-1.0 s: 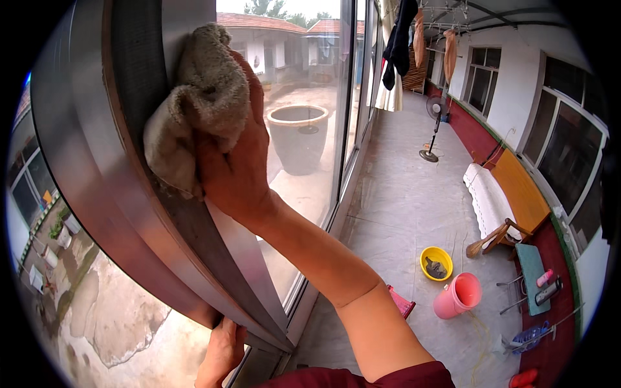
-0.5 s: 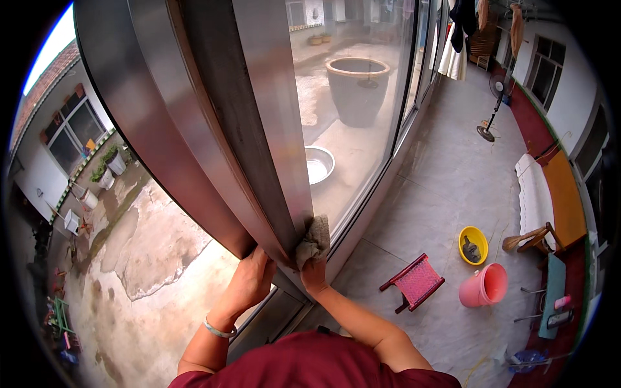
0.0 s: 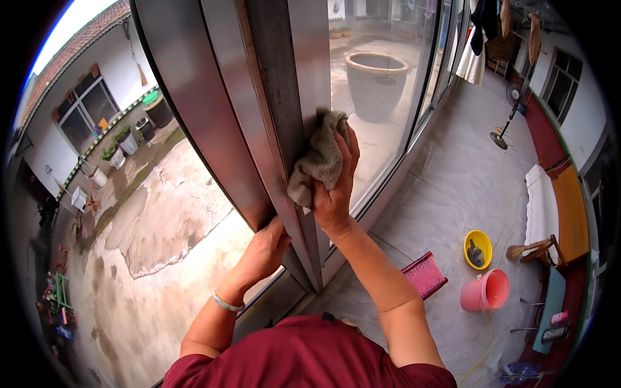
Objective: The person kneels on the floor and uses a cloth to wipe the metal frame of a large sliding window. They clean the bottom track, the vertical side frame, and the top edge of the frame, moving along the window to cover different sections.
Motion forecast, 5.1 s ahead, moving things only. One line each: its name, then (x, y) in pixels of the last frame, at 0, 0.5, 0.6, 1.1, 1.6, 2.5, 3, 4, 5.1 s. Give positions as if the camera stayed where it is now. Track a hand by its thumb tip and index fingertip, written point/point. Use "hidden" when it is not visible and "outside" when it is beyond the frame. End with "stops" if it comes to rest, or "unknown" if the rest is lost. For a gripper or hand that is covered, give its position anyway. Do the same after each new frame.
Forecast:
grey-beige cleaning cloth: (319, 158) (280, 196) (285, 223) (281, 206) (201, 65) (310, 251) (292, 200) hidden (242, 15)
left hand: (288, 241)/(290, 228) (283, 251)/(284, 243) (286, 252)/(287, 243) (275, 279)/(276, 276) (274, 286)/(276, 284) (264, 319)/(267, 316) (270, 314)/(271, 314) (298, 260)/(299, 256) (292, 296)/(294, 291)
right hand: (311, 167)/(332, 130) (269, 208)/(288, 181) (279, 231)/(293, 212) (280, 208)/(292, 189) (223, 21)/outside (302, 250)/(316, 250) (296, 197)/(303, 193) unknown

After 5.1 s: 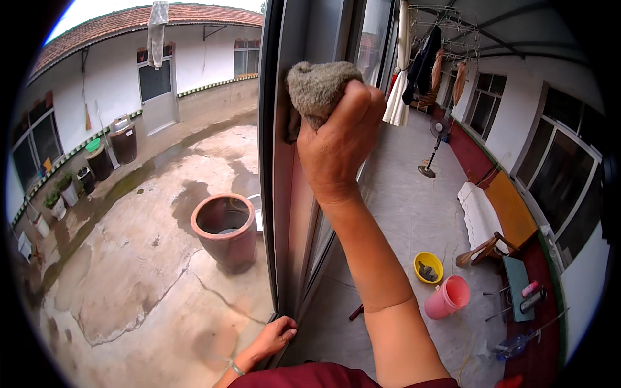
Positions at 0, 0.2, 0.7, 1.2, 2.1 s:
grey-beige cleaning cloth: (318, 89) (305, 218) (318, 228) (277, 238) (273, 212)
left hand: (295, 331)/(295, 327) (292, 332)/(291, 329) (286, 334)/(285, 332) (284, 339)/(284, 337) (278, 342)/(277, 341)
right hand: (313, 101)/(345, 79) (299, 215)/(318, 207) (319, 233)/(337, 212) (268, 259)/(288, 227) (265, 224)/(296, 196)

